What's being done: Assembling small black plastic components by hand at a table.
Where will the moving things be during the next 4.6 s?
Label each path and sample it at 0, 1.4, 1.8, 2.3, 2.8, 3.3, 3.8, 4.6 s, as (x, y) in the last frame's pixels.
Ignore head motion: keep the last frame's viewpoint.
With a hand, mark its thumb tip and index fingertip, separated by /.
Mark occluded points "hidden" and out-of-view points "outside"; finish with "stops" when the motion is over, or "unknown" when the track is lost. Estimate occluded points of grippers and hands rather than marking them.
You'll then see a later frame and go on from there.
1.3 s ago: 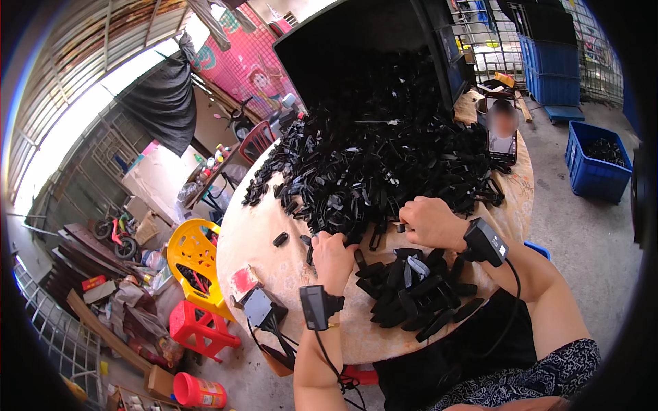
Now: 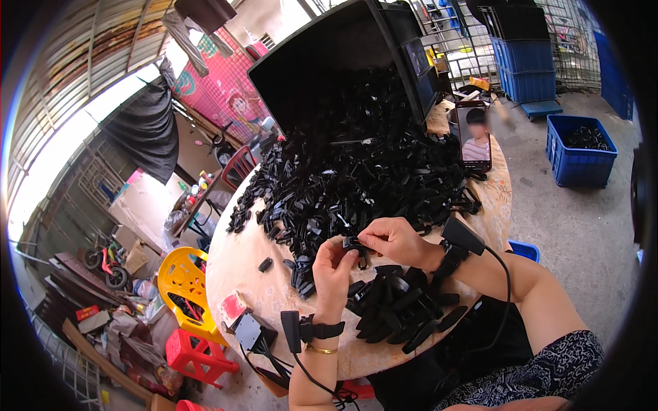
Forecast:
black plastic clip: (353, 244) (370, 267) hidden hidden hidden hidden hidden hidden
black plastic clip: hidden hidden hidden hidden (358, 264) (363, 264) (348, 250) (353, 241)
left hand: (355, 249)/(349, 239) (322, 289)/(295, 258) (355, 269)/(318, 244) (349, 274)/(331, 246) (356, 272)/(352, 258) (366, 272)/(361, 259) (355, 254)/(349, 245) (354, 248)/(350, 233)
right hand: (363, 240)/(361, 239) (376, 267)/(370, 260) (376, 273)/(380, 269) (368, 271)/(370, 259) (382, 256)/(383, 249) (388, 250)/(387, 244) (369, 241)/(363, 227) (369, 245)/(361, 228)

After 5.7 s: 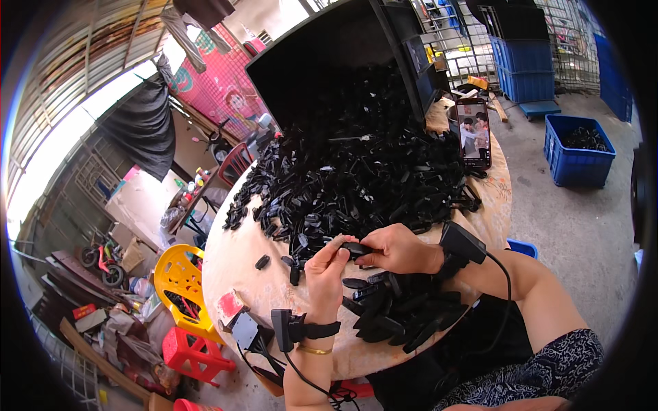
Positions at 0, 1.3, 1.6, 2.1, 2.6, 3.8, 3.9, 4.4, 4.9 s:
black plastic clip: hidden (348, 256) (356, 246) (351, 240) (351, 245) (356, 251) hidden hidden hidden
black plastic clip: hidden hidden hidden hidden hidden hidden hidden (376, 249) (353, 244)
left hand: (344, 249)/(347, 234) (355, 259)/(351, 249) (362, 249)/(352, 237) (345, 248)/(336, 231) (347, 249)/(340, 232) (361, 253)/(355, 236) (376, 271)/(371, 248) (370, 257)/(374, 243) (356, 246)/(345, 230)
right hand: (358, 266)/(362, 251) (377, 269)/(374, 257) (369, 247)/(362, 234) (362, 247)/(352, 226) (364, 254)/(352, 236) (378, 236)/(376, 222) (379, 239)/(381, 227) (388, 251)/(386, 241) (363, 244)/(353, 236)

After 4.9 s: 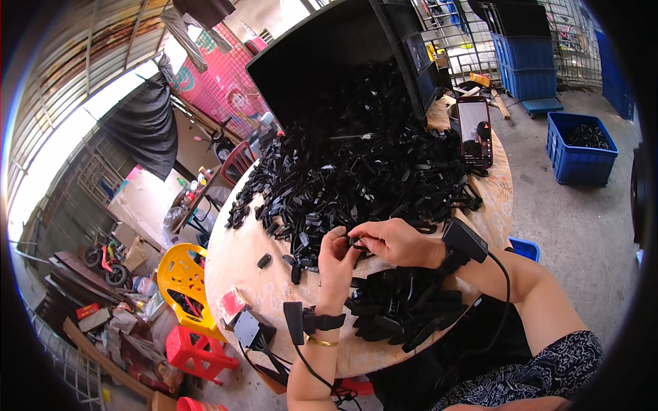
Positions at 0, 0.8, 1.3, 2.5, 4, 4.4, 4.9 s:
black plastic clip: (355, 242) (347, 242) (354, 244) (381, 259) hidden hidden hidden
left hand: (357, 244)/(346, 228) (350, 246)/(342, 230) (356, 246)/(351, 230) (383, 266)/(372, 235) (350, 248)/(342, 233) (353, 248)/(346, 231) (346, 245)/(341, 230)
right hand: (364, 242)/(354, 234) (365, 241)/(360, 234) (366, 244)/(362, 237) (380, 257)/(376, 245) (363, 238)/(359, 238) (362, 240)/(360, 240) (361, 250)/(358, 237)

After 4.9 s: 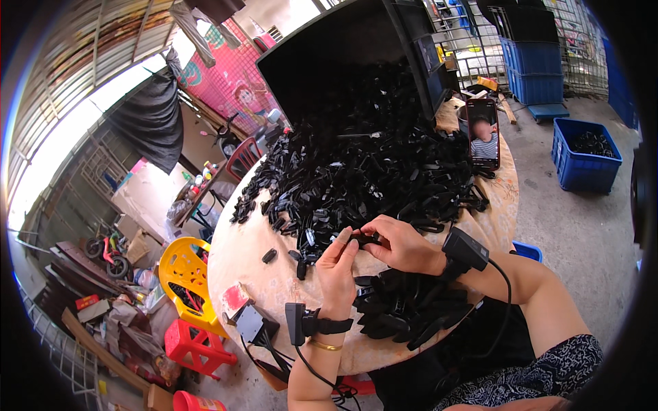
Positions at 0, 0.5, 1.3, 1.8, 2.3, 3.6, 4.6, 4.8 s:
black plastic clip: hidden hidden hidden (347, 251) (369, 238) (363, 242) hidden hidden
left hand: (354, 242)/(349, 227) (355, 248)/(357, 233) (342, 254)/(330, 261) (358, 248)/(353, 238) (371, 249)/(365, 237) (351, 244)/(351, 229) (349, 263)/(341, 258) (351, 256)/(337, 252)
right hand: (368, 247)/(366, 234) (368, 260)/(369, 245) (377, 241)/(377, 232) (384, 233)/(374, 221) (378, 231)/(373, 219) (364, 256)/(364, 241) (385, 266)/(380, 256) (383, 234)/(382, 222)

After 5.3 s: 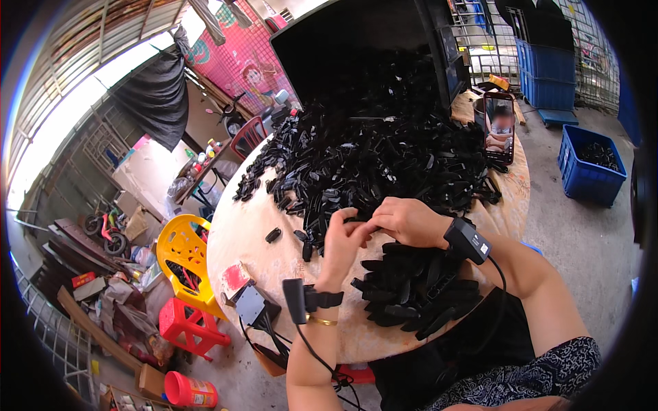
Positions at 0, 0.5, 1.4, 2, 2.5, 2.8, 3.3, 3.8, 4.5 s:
black plastic clip: (360, 221) (371, 228) (372, 221) (375, 230) hidden hidden hidden hidden hidden
black plastic clip: hidden hidden hidden hidden hidden (369, 240) (373, 234) (372, 221) (373, 223)
left hand: (364, 223)/(354, 211) (356, 242)/(360, 230) (365, 225)/(360, 205) (366, 230)/(368, 213) (394, 251)/(393, 231) (364, 240)/(368, 225) (378, 241)/(369, 230) (367, 226)/(359, 216) (370, 230)/(356, 207)
right hand: (382, 233)/(371, 224) (383, 227)/(378, 220) (379, 229)/(378, 216) (376, 246)/(374, 228) (404, 208)/(400, 189) (401, 210)/(407, 202) (410, 208)/(410, 203) (388, 229)/(375, 213) (381, 231)/(374, 216)

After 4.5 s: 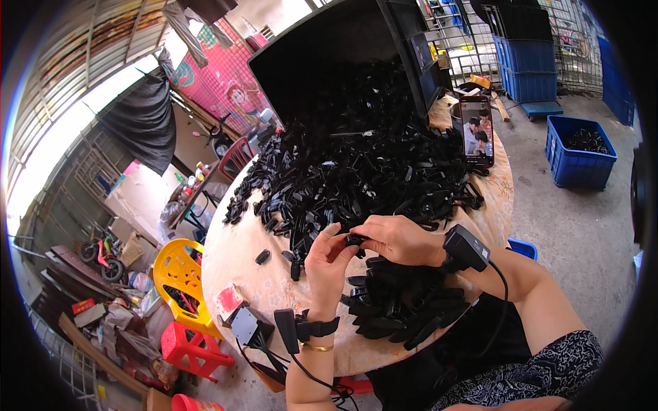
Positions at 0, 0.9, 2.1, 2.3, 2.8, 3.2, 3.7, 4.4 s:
black plastic clip: hidden hidden hidden (364, 245) (353, 243) (353, 237) (356, 234) (360, 241)
left hand: (353, 246)/(338, 225) (347, 245)/(335, 220) (357, 246)/(361, 228) (360, 251)/(362, 237) (352, 240)/(352, 233) (353, 242)/(349, 224) stops
right hand: (363, 247)/(356, 233) (359, 256)/(358, 232) (402, 209)/(396, 205) (405, 216)/(398, 211) (376, 230)/(366, 211) (369, 248)/(362, 237) (368, 243)/(360, 225) (361, 259)/(356, 239)

